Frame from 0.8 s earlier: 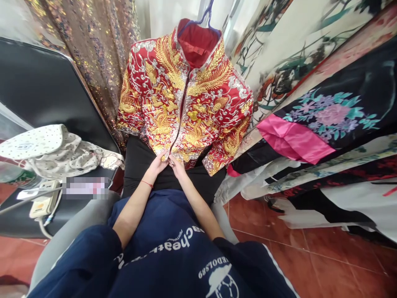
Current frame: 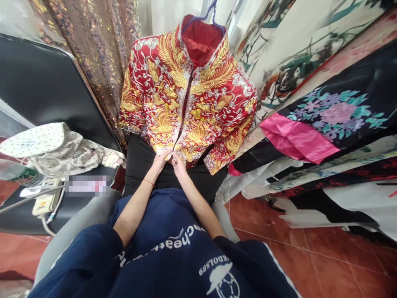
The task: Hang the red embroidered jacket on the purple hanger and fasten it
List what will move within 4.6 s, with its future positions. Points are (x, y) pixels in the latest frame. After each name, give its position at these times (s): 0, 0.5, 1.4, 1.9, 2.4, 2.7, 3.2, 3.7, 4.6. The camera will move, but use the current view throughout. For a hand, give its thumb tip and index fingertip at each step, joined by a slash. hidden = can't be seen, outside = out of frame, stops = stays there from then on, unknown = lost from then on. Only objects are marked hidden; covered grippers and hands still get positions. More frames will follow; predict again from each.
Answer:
red embroidered jacket with purple hanger: (187, 99) (187, 99) (188, 101) (187, 100) (188, 100) (188, 101) (188, 101) (188, 101) (182, 107)
right hand: (172, 152)/(177, 155) (173, 152)/(178, 157) (179, 149)/(178, 159) (175, 153)/(174, 158) (173, 154)/(175, 156) (172, 153)/(173, 157) (173, 148)/(175, 151) (176, 140)/(177, 142) (170, 144)/(169, 148)

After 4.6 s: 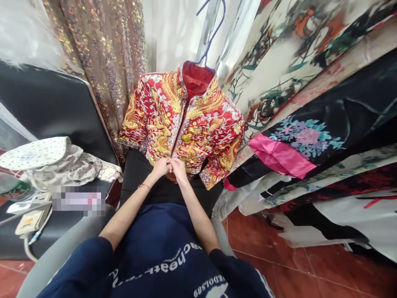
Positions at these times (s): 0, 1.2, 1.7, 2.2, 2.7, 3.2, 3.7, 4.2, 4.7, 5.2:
red embroidered jacket with purple hanger: (181, 126) (181, 130) (183, 130) (185, 132) stops
left hand: (170, 164)/(172, 166) (176, 159)/(175, 162) (170, 87)/(165, 83) (175, 78)/(165, 90) (175, 83)/(159, 91) (171, 83)/(161, 92) (170, 82)/(162, 92) (168, 83)/(160, 92) (169, 84)/(163, 94) (170, 83)/(165, 94)
right hand: (169, 158)/(168, 163) (185, 98)/(181, 104) (186, 101)/(182, 111) (191, 105)/(186, 115) (220, 97)/(221, 100) (218, 98)/(223, 107) (218, 98)/(223, 107) (219, 100)/(226, 99) (189, 111)/(190, 120) (190, 114)/(187, 121)

